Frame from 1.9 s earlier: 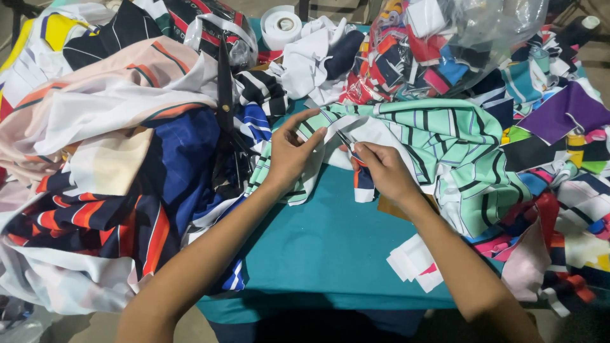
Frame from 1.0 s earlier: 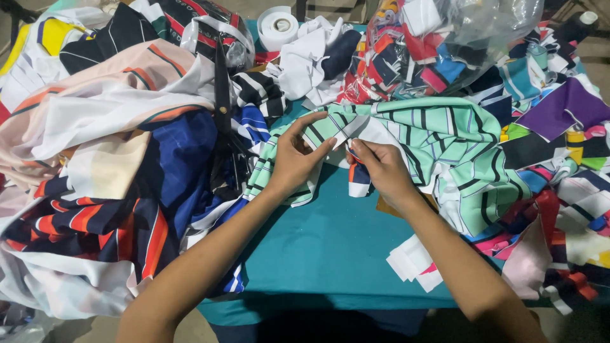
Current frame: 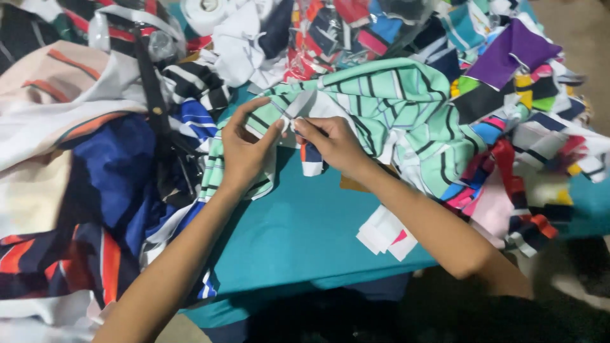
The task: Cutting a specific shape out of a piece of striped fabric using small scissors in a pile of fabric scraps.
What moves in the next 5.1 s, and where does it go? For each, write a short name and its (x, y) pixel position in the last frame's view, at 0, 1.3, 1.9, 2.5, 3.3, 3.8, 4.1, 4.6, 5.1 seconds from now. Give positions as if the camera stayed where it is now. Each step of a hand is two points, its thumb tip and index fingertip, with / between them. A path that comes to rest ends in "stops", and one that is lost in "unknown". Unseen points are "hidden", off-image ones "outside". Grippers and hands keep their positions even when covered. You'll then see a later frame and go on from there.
mint green striped fabric: (374, 103) (384, 101) (376, 104) (369, 106) (365, 108) stops
small thread snips: (292, 124) (304, 122) (300, 125) stops
right hand: (292, 120)/(299, 150) (305, 117)/(312, 146) (303, 120)/(309, 149) (304, 122)/(311, 148) (296, 123)/(302, 151) (301, 123)/(307, 151) stops

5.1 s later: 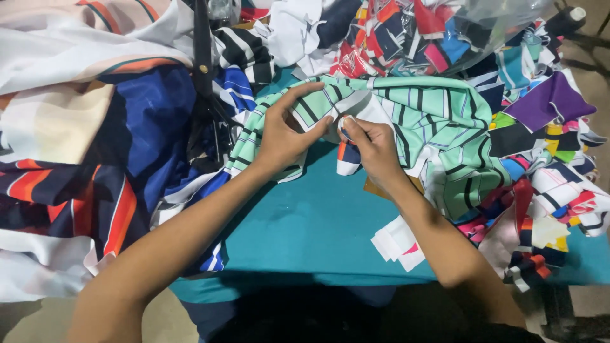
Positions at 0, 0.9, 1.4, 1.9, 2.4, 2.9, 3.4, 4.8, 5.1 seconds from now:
small thread snips: (341, 122) (342, 124) (341, 124) (343, 123) (341, 123) (344, 123) (355, 124) (362, 122) (340, 124)
left hand: (329, 120)/(319, 81) (330, 116)/(317, 77) (332, 120)/(320, 80) (331, 118)/(319, 76) (331, 115)/(317, 74) (325, 111)/(311, 75) (315, 100)/(312, 77) (325, 112)/(321, 83) (320, 108)/(314, 76)
right hand: (345, 117)/(343, 147) (344, 119)/(342, 150) (345, 119)/(343, 146) (347, 116)/(345, 145) (344, 118)/(346, 147) (343, 109)/(345, 142) (359, 115)/(347, 135) (347, 123)/(341, 129) (346, 124)/(330, 130)

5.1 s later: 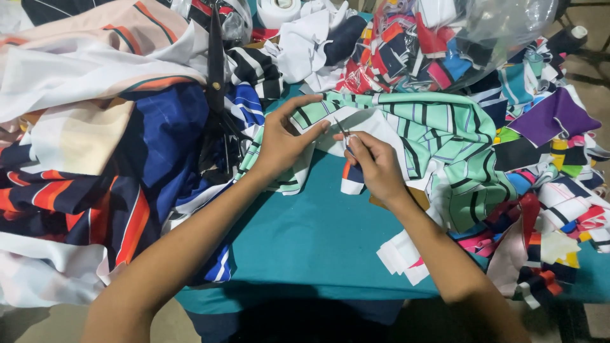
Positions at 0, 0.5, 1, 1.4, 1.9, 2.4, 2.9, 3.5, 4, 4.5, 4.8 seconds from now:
left hand: (327, 123)/(321, 92) (330, 127)/(323, 93) (332, 131)/(325, 97) (333, 130)/(324, 95) (332, 131)/(324, 96) (332, 131)/(324, 97) (332, 130)/(324, 96) (334, 129)/(325, 94) (335, 132)/(325, 96) stops
right hand: (352, 138)/(336, 143) (350, 133)/(344, 159) (348, 133)/(345, 163) (348, 136)/(347, 165) (346, 135)/(344, 161) (346, 134)/(343, 160) (343, 130)/(343, 158) (341, 127)/(342, 159) (341, 125)/(342, 158) (344, 127)/(345, 159) (344, 127)/(347, 159)

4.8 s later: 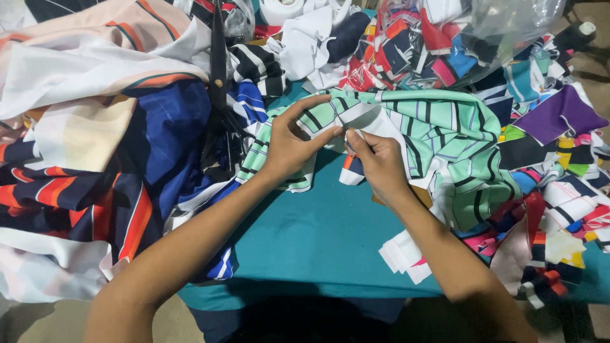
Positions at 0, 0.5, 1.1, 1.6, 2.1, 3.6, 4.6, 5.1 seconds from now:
left hand: (340, 133)/(329, 95) (340, 134)/(329, 95) (341, 134)/(330, 96) (342, 137)/(333, 99) (343, 140)/(336, 100) (347, 144)/(340, 98) (348, 147)/(343, 97) (348, 151)/(343, 98)

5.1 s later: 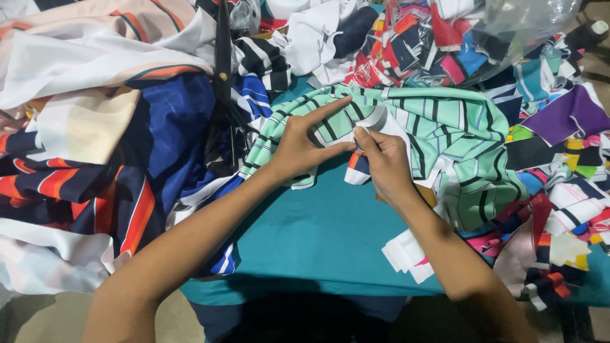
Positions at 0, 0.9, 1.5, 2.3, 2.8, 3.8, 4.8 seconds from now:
small thread snips: (356, 131) (375, 129) (386, 125) (361, 128) (356, 137) stops
left hand: (354, 148)/(350, 94) (338, 112)/(339, 82) (344, 123)/(350, 107) (338, 120)/(328, 74) (336, 119)/(322, 68) (345, 132)/(331, 74) (343, 130)/(321, 68)
right hand: (358, 129)/(352, 152) (354, 124)/(352, 127) (365, 121)/(369, 136) (361, 131)/(347, 119) (356, 133)/(346, 153) (358, 135)/(349, 132) (358, 134)/(347, 134)

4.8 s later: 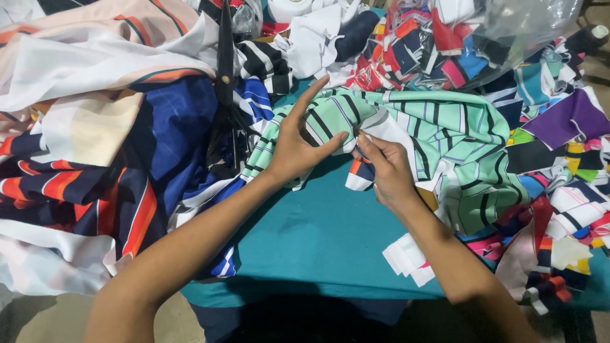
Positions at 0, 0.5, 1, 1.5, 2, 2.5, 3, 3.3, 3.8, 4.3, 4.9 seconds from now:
left hand: (344, 134)/(322, 72) (345, 134)/(322, 71) (345, 135)/(323, 72) (346, 136)/(324, 73) (346, 138)/(323, 73) (347, 139)/(326, 73) (349, 142)/(328, 75) (351, 144)/(332, 77) (353, 147)/(335, 77) (353, 149)/(339, 79) (354, 149)/(341, 80)
right hand: (359, 137)/(348, 137) (359, 138)/(347, 146) (357, 138)/(349, 135) (358, 137)/(350, 136) (358, 136)/(349, 147) (359, 136)/(352, 154) (360, 137)/(353, 153) (360, 135)/(352, 152) (360, 136)/(352, 151) (362, 137)/(357, 156) (362, 136)/(361, 160)

